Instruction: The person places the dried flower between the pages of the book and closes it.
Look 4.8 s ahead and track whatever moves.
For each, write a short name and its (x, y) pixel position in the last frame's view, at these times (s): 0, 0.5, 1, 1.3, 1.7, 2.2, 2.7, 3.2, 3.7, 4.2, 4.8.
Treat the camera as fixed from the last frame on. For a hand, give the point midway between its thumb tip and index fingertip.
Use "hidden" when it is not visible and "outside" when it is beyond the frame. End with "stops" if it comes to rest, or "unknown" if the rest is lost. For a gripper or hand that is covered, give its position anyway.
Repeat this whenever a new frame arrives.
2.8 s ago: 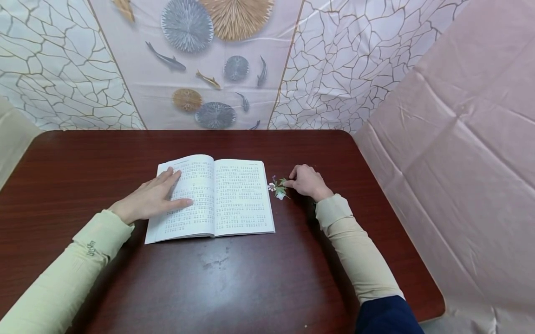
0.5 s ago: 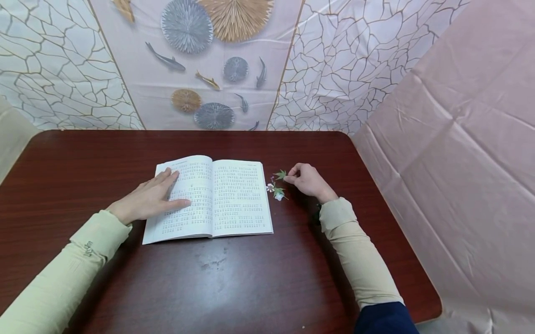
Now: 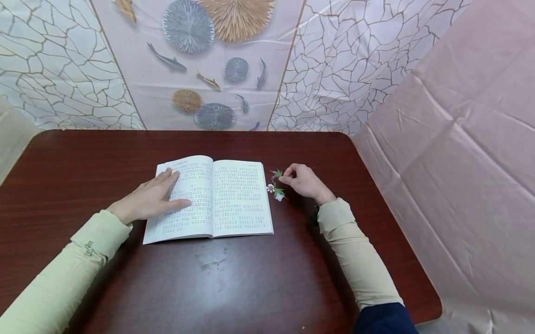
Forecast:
green maple leaf: (277, 173) (272, 175) (268, 176) (265, 177) (262, 179) (259, 182) (256, 184) (253, 187) (250, 188) (249, 190) (246, 191)
right hand: (288, 178) (283, 179) (278, 181) (276, 182) (273, 183) (271, 185) (267, 188) (265, 190) (262, 192) stops

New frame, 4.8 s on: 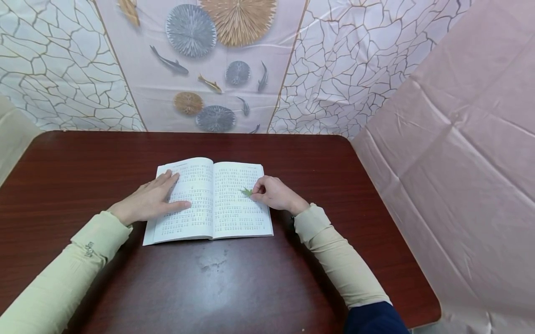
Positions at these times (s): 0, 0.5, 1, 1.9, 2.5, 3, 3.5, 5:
right hand: (259, 196) (259, 195) (265, 187) (282, 179) (289, 173) (289, 172) (288, 175) (276, 188)

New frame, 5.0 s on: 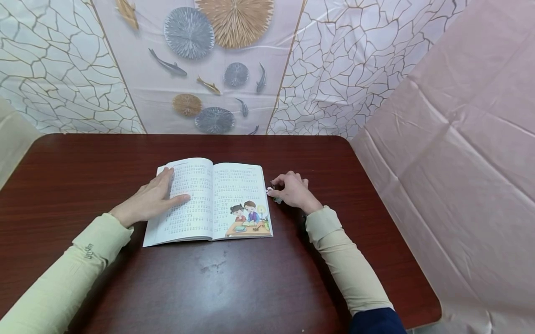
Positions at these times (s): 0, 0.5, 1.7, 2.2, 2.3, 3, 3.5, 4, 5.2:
small pink dried flower: (269, 190) (269, 190) (269, 190) (268, 191) (268, 191) (268, 190) (266, 186) (262, 185) (254, 192)
right hand: (275, 188) (276, 190) (277, 191) (276, 191) (276, 191) (276, 189) (274, 187) (269, 186) (260, 194)

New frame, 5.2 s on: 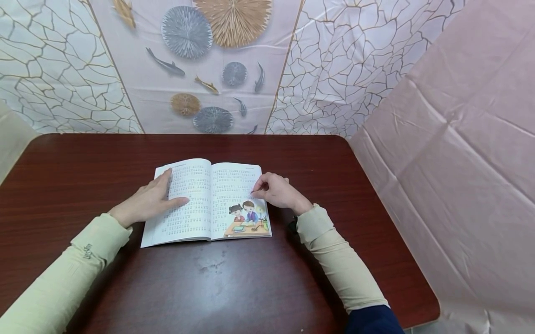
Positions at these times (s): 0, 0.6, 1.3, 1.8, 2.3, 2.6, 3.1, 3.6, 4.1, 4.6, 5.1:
right hand: (259, 193) (257, 195) (257, 194) (257, 194) (259, 191) (270, 181) (286, 180) stops

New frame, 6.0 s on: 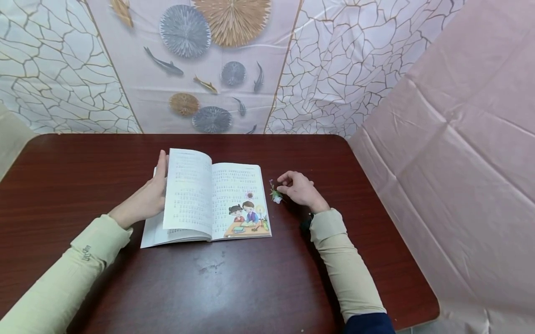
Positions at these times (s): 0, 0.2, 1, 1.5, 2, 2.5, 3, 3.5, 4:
white dried flower: (277, 199) (277, 199) (277, 199) (277, 199) (277, 200) (277, 199) (279, 195) (279, 189) (275, 186)
left hand: (180, 173) (181, 173) (184, 181) stops

